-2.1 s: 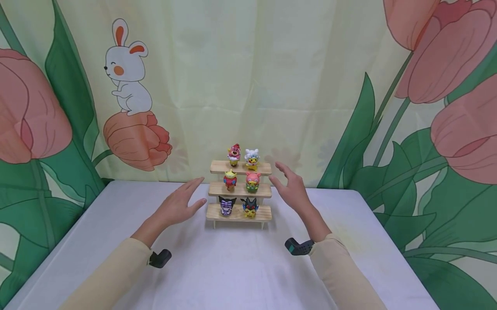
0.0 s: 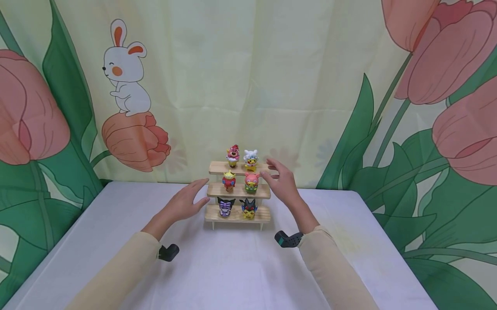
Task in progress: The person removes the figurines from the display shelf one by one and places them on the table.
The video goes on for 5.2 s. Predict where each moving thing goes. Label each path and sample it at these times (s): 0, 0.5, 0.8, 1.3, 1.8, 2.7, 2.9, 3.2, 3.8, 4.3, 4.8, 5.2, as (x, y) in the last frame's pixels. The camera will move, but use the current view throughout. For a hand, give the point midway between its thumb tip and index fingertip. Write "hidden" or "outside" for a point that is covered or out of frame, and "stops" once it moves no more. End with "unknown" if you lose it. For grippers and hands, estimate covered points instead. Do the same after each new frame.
right hand: (266, 165) (265, 165) (265, 164) (263, 163) (261, 162) (258, 161) stops

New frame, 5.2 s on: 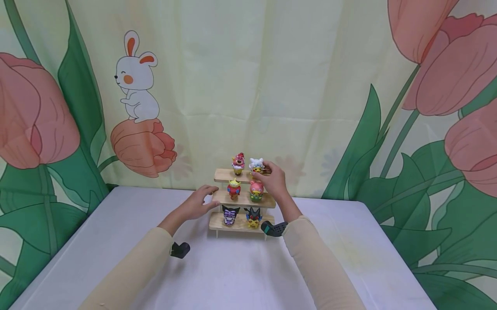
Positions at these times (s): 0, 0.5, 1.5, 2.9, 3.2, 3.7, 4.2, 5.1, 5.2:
yellow figurine with white hood: (256, 165) (257, 165) (261, 166) (280, 170) (282, 171) (284, 172) (285, 175) (286, 180) (285, 181)
right hand: (260, 168) (260, 168) (265, 169) (283, 173) (285, 174) (287, 176) (288, 178) (289, 183) (289, 184)

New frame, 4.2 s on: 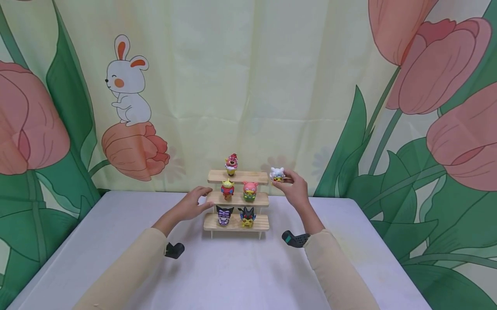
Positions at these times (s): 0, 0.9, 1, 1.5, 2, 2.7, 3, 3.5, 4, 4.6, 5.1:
yellow figurine with white hood: (277, 174) (278, 179) (278, 180) (276, 183) (276, 187) (276, 191) (275, 192) (274, 194) (275, 196) (274, 199) (275, 201)
right hand: (280, 177) (281, 182) (281, 183) (280, 186) (280, 189) (280, 192) (280, 195) (279, 196) (279, 198) (279, 201) (278, 204)

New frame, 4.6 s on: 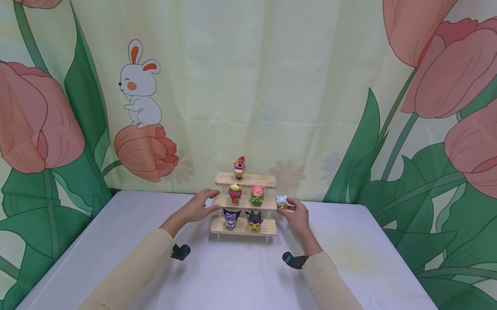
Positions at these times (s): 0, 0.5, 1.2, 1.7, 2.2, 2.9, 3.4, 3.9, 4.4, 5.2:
yellow figurine with white hood: (282, 202) (282, 205) (282, 207) (281, 209) (281, 210) (281, 209) (281, 210) stops

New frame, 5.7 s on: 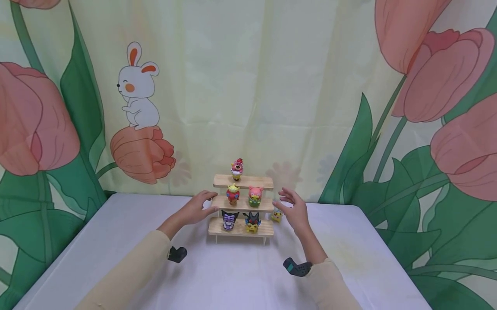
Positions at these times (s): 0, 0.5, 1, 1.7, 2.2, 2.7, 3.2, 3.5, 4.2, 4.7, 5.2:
right hand: (282, 195) (279, 187) (274, 182) (269, 177) (266, 176) (260, 175) (258, 174) (257, 173) (255, 171) (253, 171) (251, 168)

